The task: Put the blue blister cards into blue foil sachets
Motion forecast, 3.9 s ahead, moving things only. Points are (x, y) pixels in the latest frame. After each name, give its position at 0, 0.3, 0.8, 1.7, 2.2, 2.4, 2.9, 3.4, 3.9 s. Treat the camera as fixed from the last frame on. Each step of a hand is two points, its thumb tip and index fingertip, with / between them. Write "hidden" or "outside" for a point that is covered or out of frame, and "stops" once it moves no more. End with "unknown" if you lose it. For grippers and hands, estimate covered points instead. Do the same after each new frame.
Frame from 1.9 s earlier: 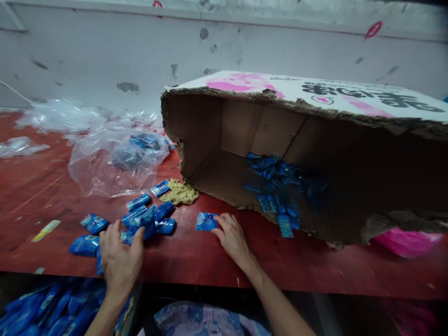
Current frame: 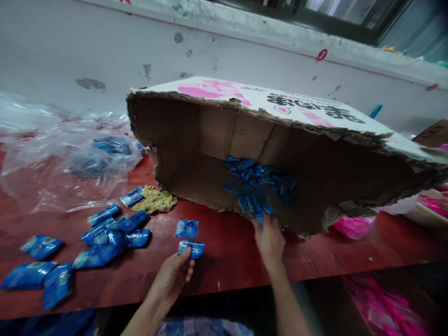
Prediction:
blue foil sachet: (191, 249) (189, 252) (187, 252) (182, 256) (181, 255) stops
blue blister card: (259, 217) (248, 224) (218, 239) (205, 248) (206, 247) (206, 247) (204, 250) (204, 249) (203, 254)
left hand: (194, 248)/(189, 257) (186, 253)/(185, 256) (182, 256)/(183, 260) (181, 257)/(183, 262) (180, 257)/(181, 263) (178, 255)/(180, 261) stops
right hand: (251, 222)/(255, 217) (247, 227)/(250, 219) (216, 236)/(216, 227) (210, 241)/(213, 232) (212, 243)/(216, 234) (213, 244)/(219, 237) (209, 250)/(217, 242) (209, 251)/(216, 243) (208, 252)/(214, 246)

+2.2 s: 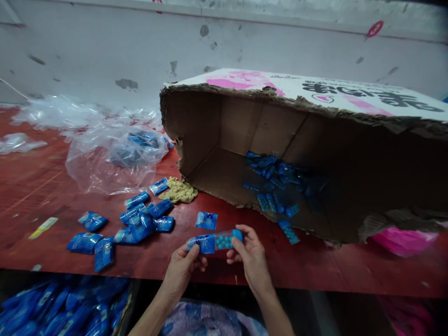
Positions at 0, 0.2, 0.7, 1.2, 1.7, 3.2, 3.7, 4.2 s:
blue foil sachet: (203, 244) (203, 242) (201, 240) (202, 240) (202, 241) (191, 237) (167, 244) (139, 251)
left hand: (202, 245)/(203, 251) (200, 243)/(202, 249) (200, 242)/(201, 249) (200, 242)/(202, 248) (200, 242)/(202, 246) (191, 234)/(197, 231) (159, 225)/(140, 213) (206, 229)/(205, 233)
right hand: (233, 236)/(237, 229) (234, 237)/(240, 232) (230, 243)/(237, 236) (229, 243)/(236, 237) (228, 245)/(234, 239) (211, 256)/(213, 231) (214, 219)/(211, 221) (209, 231)/(209, 225)

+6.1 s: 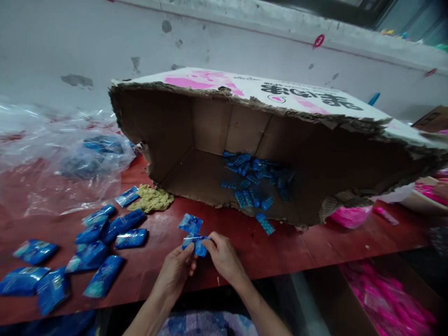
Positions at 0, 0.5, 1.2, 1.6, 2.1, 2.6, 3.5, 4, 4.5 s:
blue foil sachet: (195, 245) (189, 251) (182, 251) (176, 251) (173, 252) (170, 247) (182, 257) (168, 249) (96, 242)
blue blister card: (265, 223) (243, 223) (205, 241) (201, 245) (198, 251) (189, 255) (192, 270) hidden hidden
left hand: (197, 244)/(193, 252) (184, 249)/(184, 254) (181, 251)/(181, 257) (176, 249)/(177, 257) (174, 249)/(175, 255) (178, 247)/(178, 254) (188, 259)/(192, 261) (174, 251)/(177, 248) (130, 255)/(123, 249)
right hand: (208, 237)/(208, 247) (243, 225)/(244, 215) (211, 247)/(214, 229) (209, 253)/(213, 235) (205, 262)/(209, 242) (196, 269)/(196, 252) (191, 274)/(190, 244) (189, 263)/(187, 240) (199, 223)/(197, 225)

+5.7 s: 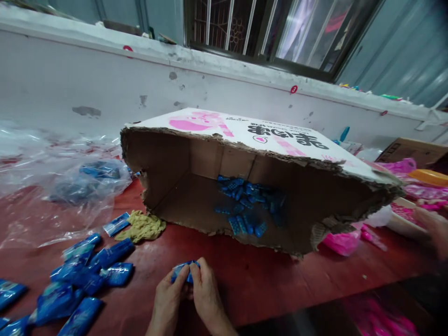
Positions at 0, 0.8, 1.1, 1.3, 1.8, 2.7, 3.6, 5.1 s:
blue foil sachet: (185, 272) (172, 277) (178, 278) (176, 278) (168, 281) (164, 278) (165, 279) hidden
blue blister card: (223, 210) (211, 216) (195, 259) (194, 263) (192, 270) (178, 292) hidden hidden
blue foil sachet: (114, 253) (114, 253) (114, 253) (114, 253) (114, 253) (114, 253) (114, 253) (97, 253)
left hand: (191, 264)/(190, 275) (167, 275)/(168, 285) (174, 275)/(175, 284) (171, 276)/(174, 284) (164, 278)/(167, 286) (169, 279)/(171, 284) (171, 285)/(185, 296) outside
right hand: (195, 263)/(191, 275) (209, 215)/(211, 207) (204, 253)/(202, 244) (202, 259)/(203, 242) (200, 272)/(203, 256) (182, 299)/(180, 284) (175, 294)/(172, 272) (64, 294)/(63, 278)

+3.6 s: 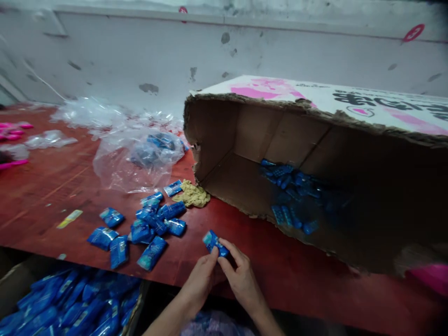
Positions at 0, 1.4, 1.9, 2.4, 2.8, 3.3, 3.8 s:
blue foil sachet: (172, 210) (161, 207) hidden hidden hidden hidden hidden
stack of flat blue foil sachets: (174, 188) (174, 188) (174, 188) (172, 191) (170, 193) (167, 200) (161, 200)
left hand: (219, 250)/(229, 262) (71, 265)/(72, 252) (90, 260)/(97, 250) (128, 247)/(133, 241) (145, 212)/(146, 205) (163, 194)/(165, 194) (158, 194)/(157, 193)
right hand: (221, 257)/(218, 239) (144, 229)/(142, 218) (74, 295)/(66, 292) (173, 184)/(174, 180) (174, 186)/(173, 187) (171, 193)/(166, 190) (165, 195)/(167, 195)

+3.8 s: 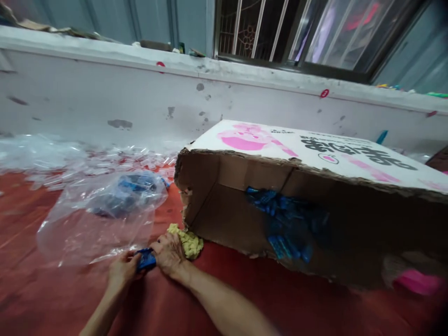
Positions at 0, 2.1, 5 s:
stack of flat blue foil sachets: (145, 259) (157, 247) hidden
bunch of blue blister cards: (288, 248) (288, 248) (284, 270)
left hand: (141, 252)/(139, 252) (150, 249)/(154, 238) unknown
right hand: (151, 252)/(153, 250) (166, 240)/(163, 242) (284, 251)/(277, 249)

